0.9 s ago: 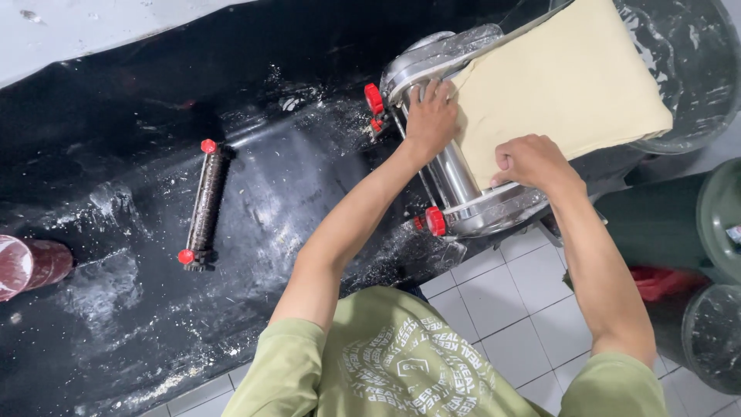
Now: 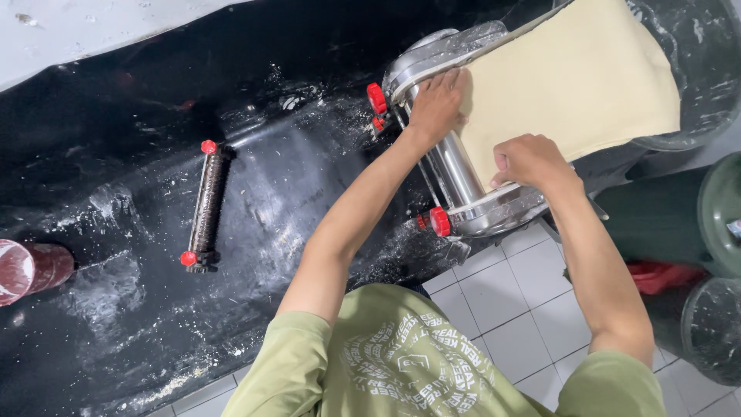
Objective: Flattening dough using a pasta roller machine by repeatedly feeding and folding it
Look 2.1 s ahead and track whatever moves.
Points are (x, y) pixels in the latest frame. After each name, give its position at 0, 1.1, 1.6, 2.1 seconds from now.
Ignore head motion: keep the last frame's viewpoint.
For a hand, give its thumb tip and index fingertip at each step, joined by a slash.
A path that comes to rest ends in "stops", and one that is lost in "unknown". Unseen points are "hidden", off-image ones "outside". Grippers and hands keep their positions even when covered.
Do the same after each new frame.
pale yellow dough sheet: (565, 86) (547, 87) (543, 91) (514, 119)
left hand: (465, 122)/(464, 69) (435, 118)/(429, 111) (401, 145)/(411, 163) (391, 161)/(405, 162)
right hand: (493, 187)/(510, 175) (498, 187)/(504, 176) (493, 180)/(492, 175) (419, 245)/(414, 240)

